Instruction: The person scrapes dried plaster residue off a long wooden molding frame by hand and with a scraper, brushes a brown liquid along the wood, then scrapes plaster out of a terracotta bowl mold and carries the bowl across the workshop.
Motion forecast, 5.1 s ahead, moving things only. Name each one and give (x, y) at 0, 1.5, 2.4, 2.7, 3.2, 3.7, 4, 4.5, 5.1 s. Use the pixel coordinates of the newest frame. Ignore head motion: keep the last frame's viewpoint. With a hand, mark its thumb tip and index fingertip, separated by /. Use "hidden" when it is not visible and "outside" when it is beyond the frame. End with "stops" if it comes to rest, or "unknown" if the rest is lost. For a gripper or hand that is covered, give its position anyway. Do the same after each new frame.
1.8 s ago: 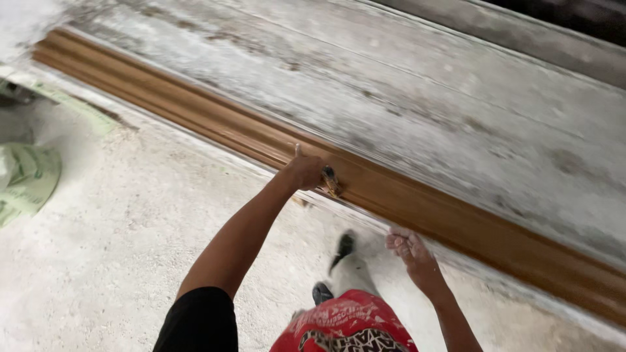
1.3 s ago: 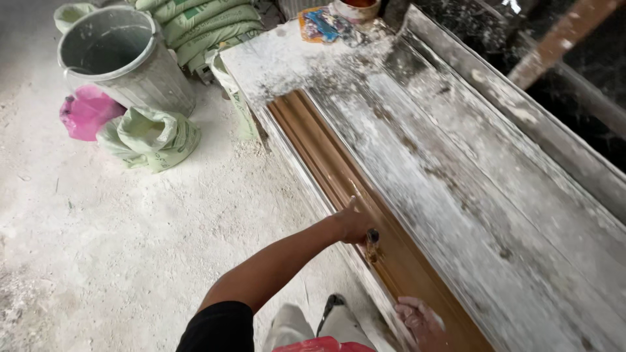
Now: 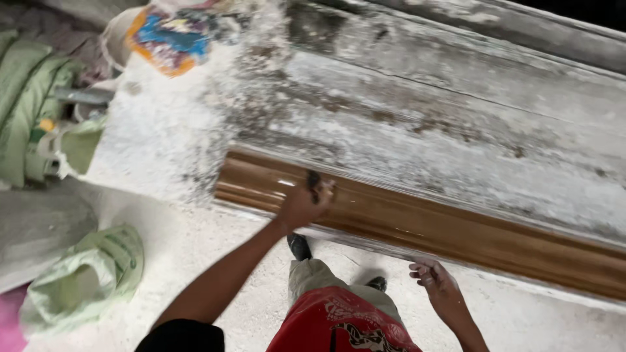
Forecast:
paintbrush with yellow bristles: (316, 186) outside outside outside outside (564, 215) (501, 215) (370, 196) (236, 170)
left hand: (327, 192)/(324, 192) outside outside outside outside (561, 224)/(559, 210) (502, 222)/(500, 204) (368, 203)/(374, 181) (233, 173)/(246, 153)
right hand: (423, 268)/(416, 261) outside outside outside outside outside/(610, 286) (566, 264)/(546, 257) (476, 218)/(461, 215) (411, 220)/(404, 211)

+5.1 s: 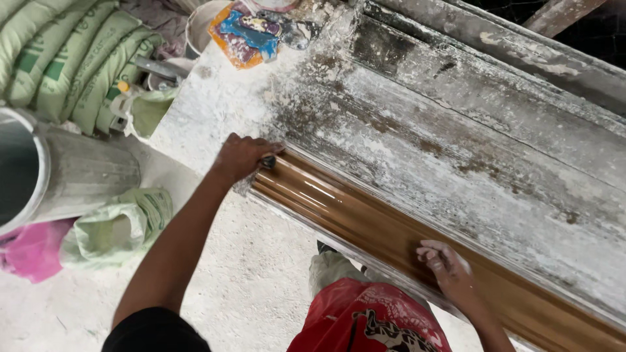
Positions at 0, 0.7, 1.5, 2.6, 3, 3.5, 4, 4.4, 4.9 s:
paintbrush with yellow bristles: (268, 161) (445, 230) outside outside outside outside outside outside (461, 288)
left hand: (265, 163)/(281, 147) (439, 243)/(419, 240) outside outside outside outside outside outside/(609, 340) (447, 267)/(434, 254)
right hand: (430, 254)/(424, 243) (483, 338)/(478, 325) outside outside outside outside outside outside (520, 307)/(501, 295)

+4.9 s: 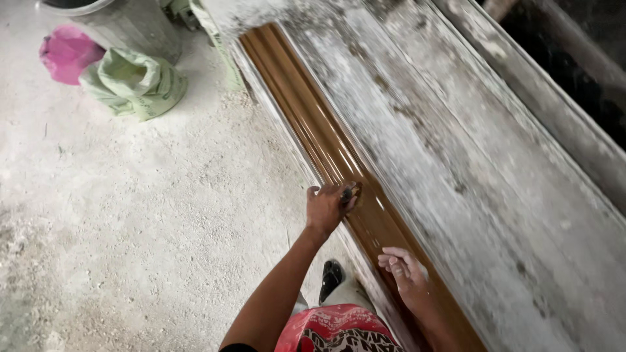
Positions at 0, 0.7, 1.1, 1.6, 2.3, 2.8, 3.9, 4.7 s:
paintbrush with yellow bristles: (349, 195) (268, 59) outside outside outside outside stops
left hand: (355, 198)/(351, 184) (282, 78)/(277, 70) (246, 21)/(239, 28) outside outside outside/(286, 6) (202, 2)/(203, 17) outside
right hand: (394, 258)/(387, 250) (325, 144)/(325, 143) (317, 108)/(316, 107) (326, 72)/(328, 76) (303, 74)/(310, 83) (308, 79)/(311, 90) (278, 4)/outside outside

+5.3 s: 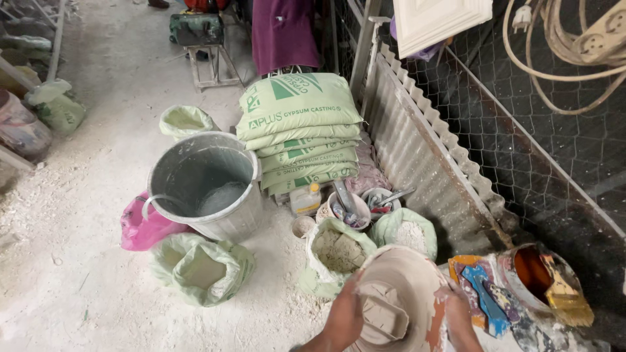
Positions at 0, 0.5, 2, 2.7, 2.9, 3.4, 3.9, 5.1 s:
terracotta-colored bowl: (399, 303) (399, 307) (401, 311) (401, 311) (401, 311) (401, 311) (401, 311) (401, 319)
small black rectangular container: (381, 315) (381, 310) (405, 314) (409, 293) (411, 296) (423, 301) (420, 300) (485, 318)
left hand: (362, 296)/(361, 272) (354, 298)/(356, 275) (407, 300)/(396, 288) (420, 315)/(390, 280) (422, 315)/(392, 277) (410, 300)/(405, 278) (401, 291)/(400, 272) (371, 271)/(368, 253)
right hand: (438, 289)/(435, 282) (382, 329)/(383, 289) (423, 313)/(405, 300) (433, 305)/(401, 310) (431, 309)/(426, 305) (418, 323)/(435, 287) (413, 329)/(438, 291) (503, 320)/(473, 315)

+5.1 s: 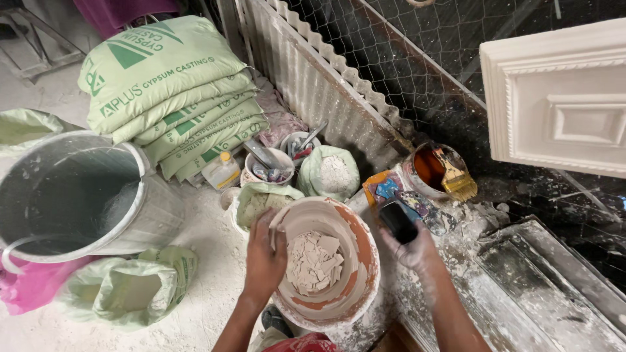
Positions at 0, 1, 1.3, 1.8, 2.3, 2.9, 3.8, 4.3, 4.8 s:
terracotta-colored bowl: (321, 262) (317, 256) (326, 252) (337, 252) (342, 247) (327, 230) (257, 212) (262, 200) (289, 179)
left hand: (283, 228)/(276, 211) (286, 260)/(293, 229) (265, 222)/(271, 221) (305, 241)/(293, 218) (287, 237)/(314, 235) (265, 251)/(291, 236) (214, 210)/(239, 204) (221, 198)/(228, 193) (266, 180)/(248, 142)
right hand: (413, 216)/(391, 221) (359, 227)/(366, 207) (374, 221)/(369, 211) (362, 256)/(352, 244) (357, 248)/(350, 230) (359, 236)/(358, 223) (325, 188)/(329, 159) (305, 197)/(287, 205) (342, 187)/(324, 177)

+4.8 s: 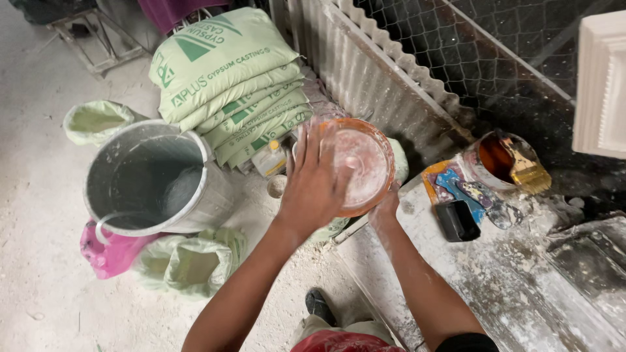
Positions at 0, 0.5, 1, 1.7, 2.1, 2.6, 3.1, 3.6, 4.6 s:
paintbrush with yellow bristles: (525, 166) (525, 166) (525, 166) (502, 169) (501, 149) (493, 137) (388, 237) (369, 237) (385, 248)
terracotta-colored bowl: (347, 166) (373, 174) (466, 266) (492, 302) (486, 305) (517, 310) (395, 254) (389, 243) (390, 250)
left hand: (346, 164)/(327, 128) (375, 184)/(359, 154) (415, 215)/(428, 217) (518, 158)/(497, 157) (508, 152)/(499, 143) (499, 133)/(497, 126) (400, 234)/(402, 220) (386, 243)/(381, 238) (391, 262)/(393, 261)
right hand: (400, 175)/(380, 165) (436, 189)/(418, 177) (523, 284)/(516, 268) (556, 335)/(546, 322) (554, 343)/(540, 332) outside/(557, 347) (431, 299)/(437, 280) (414, 294)/(437, 265) (428, 232)/(422, 215)

